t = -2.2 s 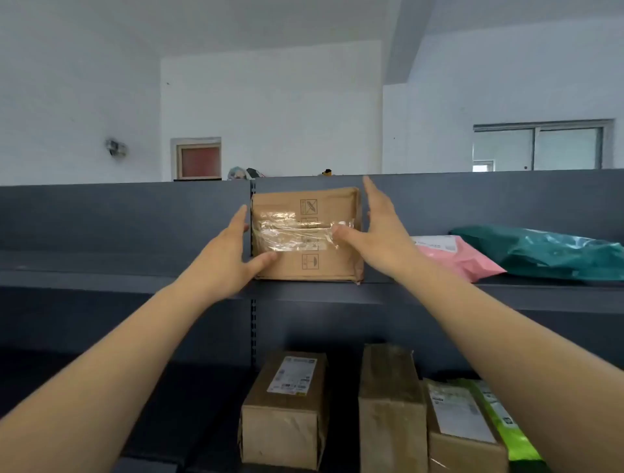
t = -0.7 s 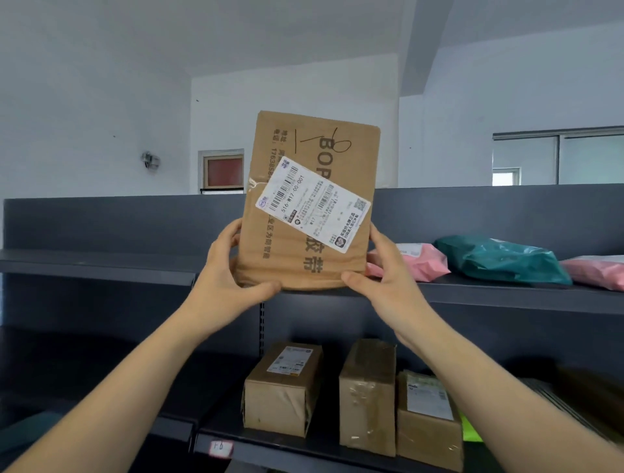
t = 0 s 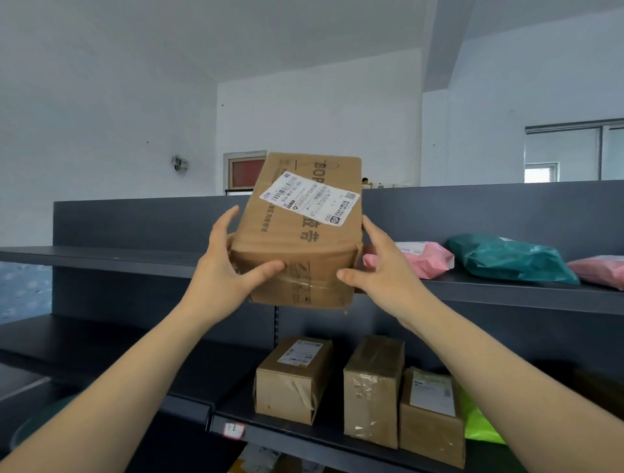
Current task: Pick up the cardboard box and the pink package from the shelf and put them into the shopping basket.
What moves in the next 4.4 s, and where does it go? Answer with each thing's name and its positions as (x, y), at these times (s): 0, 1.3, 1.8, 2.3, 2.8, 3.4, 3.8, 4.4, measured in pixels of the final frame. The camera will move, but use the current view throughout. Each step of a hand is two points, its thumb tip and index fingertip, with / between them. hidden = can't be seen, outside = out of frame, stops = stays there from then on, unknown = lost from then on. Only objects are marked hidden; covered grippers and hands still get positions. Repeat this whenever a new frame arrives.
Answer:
pink mailer bag: (419, 259) (405, 254) (425, 232) (417, 242) (415, 241) (402, 259) (400, 258) (409, 260)
teal mailer bag: (512, 259) (512, 259) (512, 259) (512, 259) (512, 259) (512, 259) (497, 259) (530, 248)
left hand: (280, 264)/(236, 200) (286, 248)/(266, 204) (322, 240)/(310, 212) (393, 290)/(380, 231) (388, 282)/(378, 229) (366, 269)/(368, 257) (345, 275)/(350, 268) (539, 291)/(504, 262)
right hand: (332, 269)/(350, 209) (428, 269)/(434, 268) (443, 276)/(442, 279) (434, 286)/(444, 289) (431, 283)/(438, 282) (472, 246)/(481, 224) (529, 283)/(515, 263) (577, 324)/(569, 319)

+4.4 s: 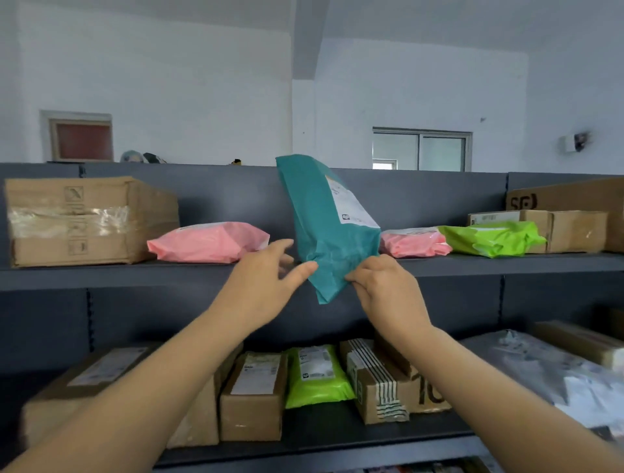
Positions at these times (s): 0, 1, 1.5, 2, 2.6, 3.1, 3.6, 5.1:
teal mailer bag: (329, 224) (319, 210) (329, 238) (322, 236) (316, 234) (316, 234) (316, 234) hidden
pink mailer bag with red stamp: (415, 243) (415, 243) (415, 243) (415, 243) (390, 242) (394, 248) (407, 218) outside
left hand: (316, 264)/(298, 238) (304, 288)/(302, 220) (341, 247)/(311, 210) (294, 264)/(305, 247) (346, 259)/(337, 229) (390, 267)/(392, 237) (398, 254)/(375, 203) outside
right hand: (354, 290)/(348, 286) (349, 251)/(354, 217) (351, 225)/(358, 215) (419, 233)/(427, 207) (388, 245)/(398, 254) (407, 251)/(409, 249) (427, 252)/(440, 235) outside

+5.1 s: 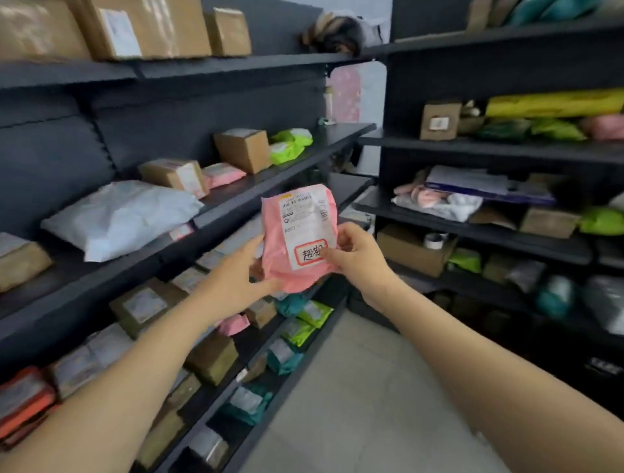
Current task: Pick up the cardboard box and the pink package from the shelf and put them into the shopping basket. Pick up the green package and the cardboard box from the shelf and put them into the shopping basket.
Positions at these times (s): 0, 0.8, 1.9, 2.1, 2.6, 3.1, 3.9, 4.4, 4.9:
pink mailer bag with red stamp: (299, 237) (560, 290) (570, 367) (550, 368) (540, 374) (565, 348) hidden hidden hidden
left hand: (290, 280)/(281, 231) (523, 292)/(532, 276) (546, 336)/(536, 326) (537, 340)/(537, 333) (539, 339)/(536, 331) (539, 317)/(537, 306) (461, 222)/(457, 203) (327, 185)/(316, 159) (118, 146)/(91, 106)
right hand: (320, 253)/(325, 244) (575, 309)/(579, 312) (589, 382)/(589, 382) (569, 381)/(566, 382) (546, 381)/(551, 383) (591, 352)/(590, 350) (541, 197)/(531, 180) (423, 135)/(411, 113) (249, 90)/(234, 58)

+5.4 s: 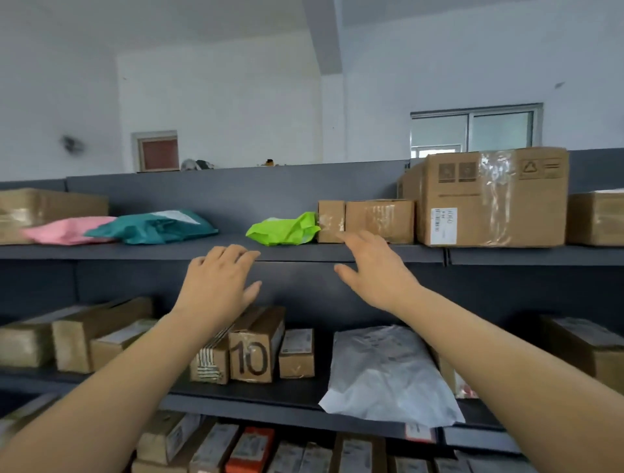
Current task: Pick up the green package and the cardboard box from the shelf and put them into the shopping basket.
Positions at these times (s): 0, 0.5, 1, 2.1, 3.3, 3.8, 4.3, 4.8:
lime green mailer bag: (284, 230) (284, 230) (267, 226) (240, 231) (210, 229) (189, 227) (191, 228) (180, 229)
small cardboard box with red stamp: (331, 220) (331, 220) (331, 220) (331, 220) (292, 211) (287, 201) (285, 201) (281, 204)
left hand: (260, 284)/(257, 251) (254, 241)/(255, 211) (242, 239)/(246, 240) (246, 242)/(249, 217) (207, 233)/(217, 216) (232, 227)/(234, 211) (226, 231)/(229, 215) (254, 206)/(253, 197)
right hand: (335, 260)/(333, 227) (306, 227)/(293, 202) (301, 241)/(290, 237) (269, 212)/(265, 199) (303, 198)/(324, 192) (295, 217)/(298, 214) (293, 220)/(299, 217) (297, 209)/(298, 214)

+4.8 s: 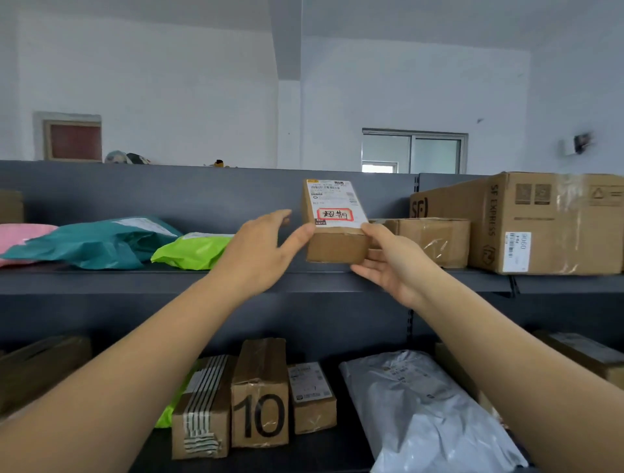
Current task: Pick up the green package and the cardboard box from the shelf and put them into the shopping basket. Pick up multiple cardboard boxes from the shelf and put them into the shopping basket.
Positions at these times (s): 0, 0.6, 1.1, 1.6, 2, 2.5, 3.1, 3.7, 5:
small cardboard box with red stamp: (335, 220) (599, 347) hidden hidden hidden hidden hidden hidden hidden
left hand: (313, 223)/(291, 208) (550, 336)/(537, 322) unknown
right hand: (358, 228)/(353, 233) outside/(608, 361) unknown

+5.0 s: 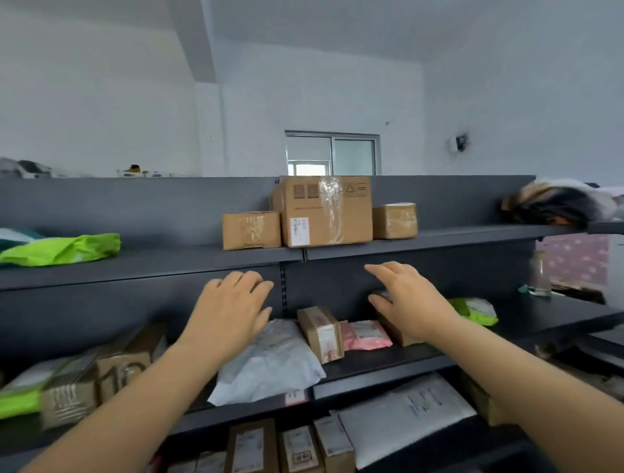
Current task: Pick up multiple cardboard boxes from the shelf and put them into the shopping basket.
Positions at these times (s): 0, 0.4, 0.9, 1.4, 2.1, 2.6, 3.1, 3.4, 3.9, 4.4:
medium taped cardboard box: (252, 230) (252, 230) (239, 232) (184, 232) (174, 215) (170, 219) (176, 237) (139, 239) stops
left hand: (259, 322)/(259, 294) (176, 293)/(175, 265) (160, 245)/(150, 231) (158, 209)/(156, 228) (143, 249)/(130, 218) (138, 244)/(131, 211) (163, 232)/(161, 216) (208, 229)/(202, 214) (281, 205)/(270, 176) (305, 213)/(301, 173)
right hand: (367, 291)/(363, 256) (255, 254)/(255, 226) (236, 234)/(239, 212) (176, 238)/(183, 212) (186, 240)/(192, 213) (181, 229)/(185, 206) (195, 218)/(197, 193) (289, 178)/(295, 157) (333, 190)/(343, 176) (356, 213)/(353, 182)

